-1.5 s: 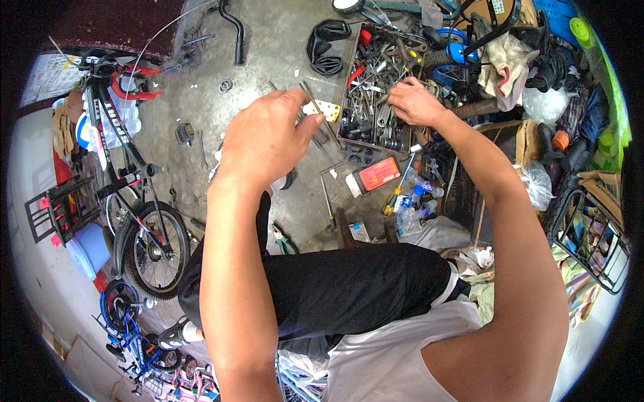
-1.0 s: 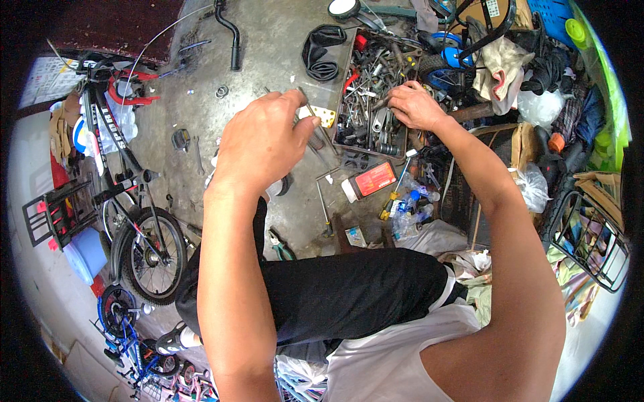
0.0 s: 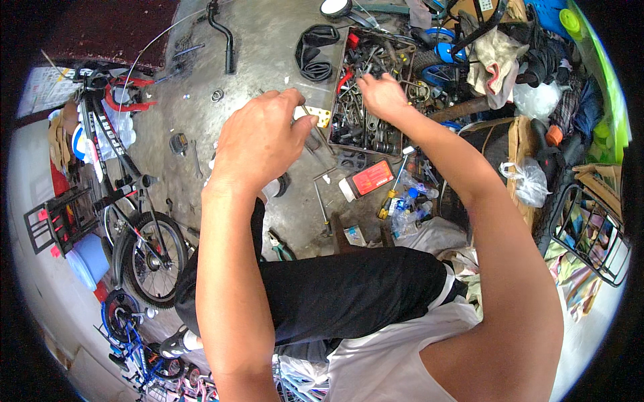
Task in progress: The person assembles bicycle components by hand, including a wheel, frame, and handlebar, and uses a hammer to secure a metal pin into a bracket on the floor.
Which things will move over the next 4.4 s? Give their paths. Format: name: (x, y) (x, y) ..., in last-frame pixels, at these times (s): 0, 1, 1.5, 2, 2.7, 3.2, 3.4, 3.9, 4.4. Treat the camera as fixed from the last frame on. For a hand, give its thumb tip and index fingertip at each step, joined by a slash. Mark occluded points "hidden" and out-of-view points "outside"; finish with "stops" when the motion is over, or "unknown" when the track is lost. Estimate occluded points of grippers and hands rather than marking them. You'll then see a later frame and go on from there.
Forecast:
small red-handled tool: (345, 77) (362, 93) stops
left hand: (307, 119)/(292, 107) (314, 119)/(298, 104) (310, 115)/(296, 100) (310, 113)/(295, 99) (317, 113)/(301, 101) (314, 109)/(298, 97) (315, 106)/(297, 95) (327, 96)/(307, 83) (318, 101)/(303, 92)
right hand: (369, 96)/(364, 85) (375, 127)/(372, 116) (347, 122)/(342, 117) (352, 124)/(349, 123) (348, 141)/(339, 125) (346, 142)/(339, 124) (350, 142)/(337, 123) (354, 116)/(348, 102) (383, 75)/(384, 67)

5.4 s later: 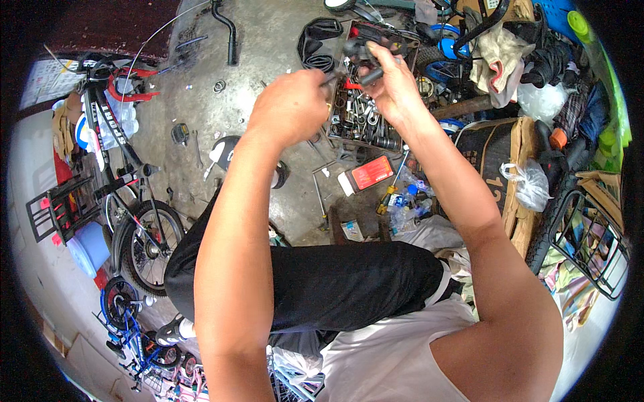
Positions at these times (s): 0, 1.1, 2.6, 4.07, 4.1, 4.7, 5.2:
red and white carton: (367, 175) (367, 175) (367, 175) (400, 225) (401, 225) (402, 231) (402, 231)
small open-end wrench: (331, 77) (311, 57) (295, 40) (306, 53) (306, 52) (291, 62) (305, 62)
left hand: (322, 90)/(317, 91) (316, 61)/(300, 65) (304, 45)/(284, 54) (314, 57)/(295, 58) (313, 57)/(294, 59) (304, 60)/(287, 67) (305, 69)/(290, 70)
right hand: (371, 46)/(374, 44) (382, 127)/(398, 116) (385, 117)/(384, 106) (410, 232)/(408, 211) (410, 232)/(409, 212) (391, 167)/(397, 157) (368, 116)/(398, 107)

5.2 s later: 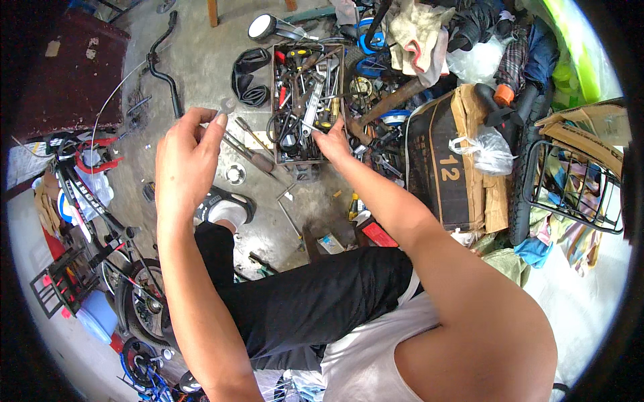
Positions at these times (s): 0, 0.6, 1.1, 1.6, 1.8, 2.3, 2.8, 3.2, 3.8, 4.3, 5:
small open-end wrench: (220, 112) (224, 111) (225, 111) (224, 134) (222, 135) (219, 139) (210, 132) (207, 122) (208, 124) (214, 130) (214, 133)
left hand: (220, 119)/(212, 121) (223, 118)/(212, 118) (223, 118)/(211, 117) (225, 140)/(214, 140) (224, 140)/(211, 141) (223, 140)/(212, 139) (214, 135)/(201, 132) (211, 125)/(196, 125) (217, 121)/(203, 119) (217, 130)/(203, 128) (217, 134)/(204, 131)
right hand: (313, 132)/(341, 115) (303, 160)/(306, 133) (325, 104)/(335, 91) (287, 177)/(285, 175) (291, 168)/(288, 164) (309, 126)/(308, 114) (355, 91)/(356, 73) (357, 85)/(368, 82) (380, 123)/(383, 118) (361, 175)/(361, 175) (332, 204)/(334, 199)

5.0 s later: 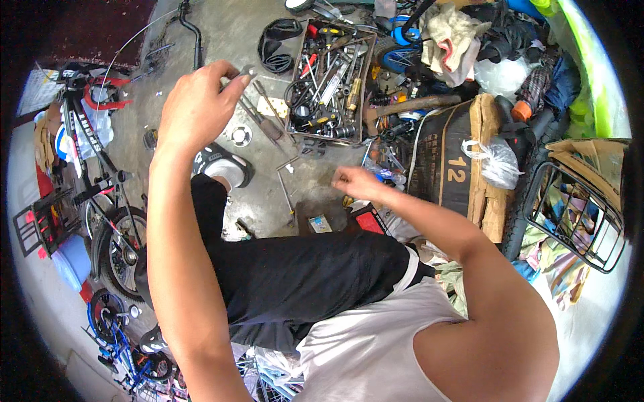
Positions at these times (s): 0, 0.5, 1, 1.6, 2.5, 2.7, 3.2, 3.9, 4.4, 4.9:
small open-end wrench: (238, 77) (241, 72) (247, 71) (247, 74) (248, 70) (249, 69) (293, 81) hidden hidden hidden
metal pin tool with crossbar: hidden hidden hidden hidden (339, 118) (342, 124) (338, 116) (288, 91) (270, 73) (275, 68)
left hand: (242, 78)/(228, 75) (247, 73)/(230, 73) (252, 72)/(236, 69) (251, 75)/(238, 75) (252, 71)/(240, 73) (252, 73)/(240, 76) (287, 92)/(287, 82) (282, 76)/(281, 72) (259, 51)/(258, 59) (268, 43)/(261, 56)
right hand: (333, 184)/(336, 180) (349, 129)/(352, 129) (347, 83)/(356, 78) (336, 133)/(341, 129) (338, 116)/(336, 119) (340, 115)/(338, 121) (343, 105)/(335, 107) (298, 105)/(298, 99) (289, 72)/(279, 88) (281, 59)/(268, 70)

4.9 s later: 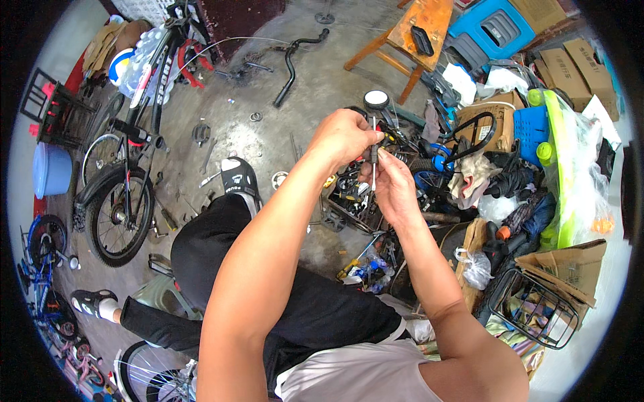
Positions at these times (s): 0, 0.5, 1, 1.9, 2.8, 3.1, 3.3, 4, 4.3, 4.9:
metal pin tool with crossbar: (374, 154) (297, 134) (246, 125) (207, 153) (211, 168) (211, 171) (211, 175) (209, 187) stops
flat silver metal bracket: hidden (206, 183) (206, 183) (206, 177) (182, 178) stops
left hand: (381, 137)/(366, 140) (434, 100)/(429, 88) (200, 221)/(200, 224) (212, 183)/(210, 182) (219, 215)/(214, 217) (230, 217)/(224, 224) (231, 216)/(224, 224) (233, 215)/(225, 225) (234, 216)/(225, 226) (229, 215)/(230, 220)
right hand: (383, 152)/(370, 152) (357, 139)/(354, 133) (243, 123)/(244, 119) (206, 147)/(206, 151) (209, 169)/(210, 168) (209, 171)/(210, 169) (209, 179)/(208, 176) (215, 189)/(209, 185) stops

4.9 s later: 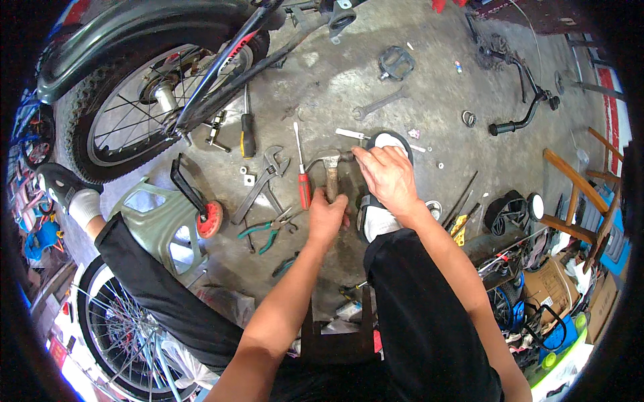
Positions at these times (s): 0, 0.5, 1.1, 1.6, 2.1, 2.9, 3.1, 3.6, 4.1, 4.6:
claw hammer with wooden handle: (331, 176) (337, 230) (348, 209) (341, 218) (350, 233) (360, 219) (357, 200) (366, 198) (380, 196) (374, 187)
metal pin tool with crossbar: (356, 152) (357, 151) (359, 149) (358, 154) (358, 156) (363, 150) (366, 148) (370, 142) (376, 139) (397, 129)
left hand: (344, 196)/(339, 198) (342, 230)/(330, 224) (351, 214)/(336, 217) (343, 222)/(328, 230) (347, 230)/(339, 223) (356, 218)/(342, 214) (347, 210)/(338, 205) (357, 212)/(341, 206) (358, 212)/(350, 201) (365, 204)/(348, 200)
right hand: (365, 166)/(358, 151) (366, 164)/(360, 149) (368, 161)/(362, 146) (367, 166)/(360, 152) (369, 167)/(360, 152) (370, 162)/(363, 145) (369, 158)/(365, 143) (370, 155)/(369, 140) (377, 150)/(375, 134) (391, 129)/(387, 123)

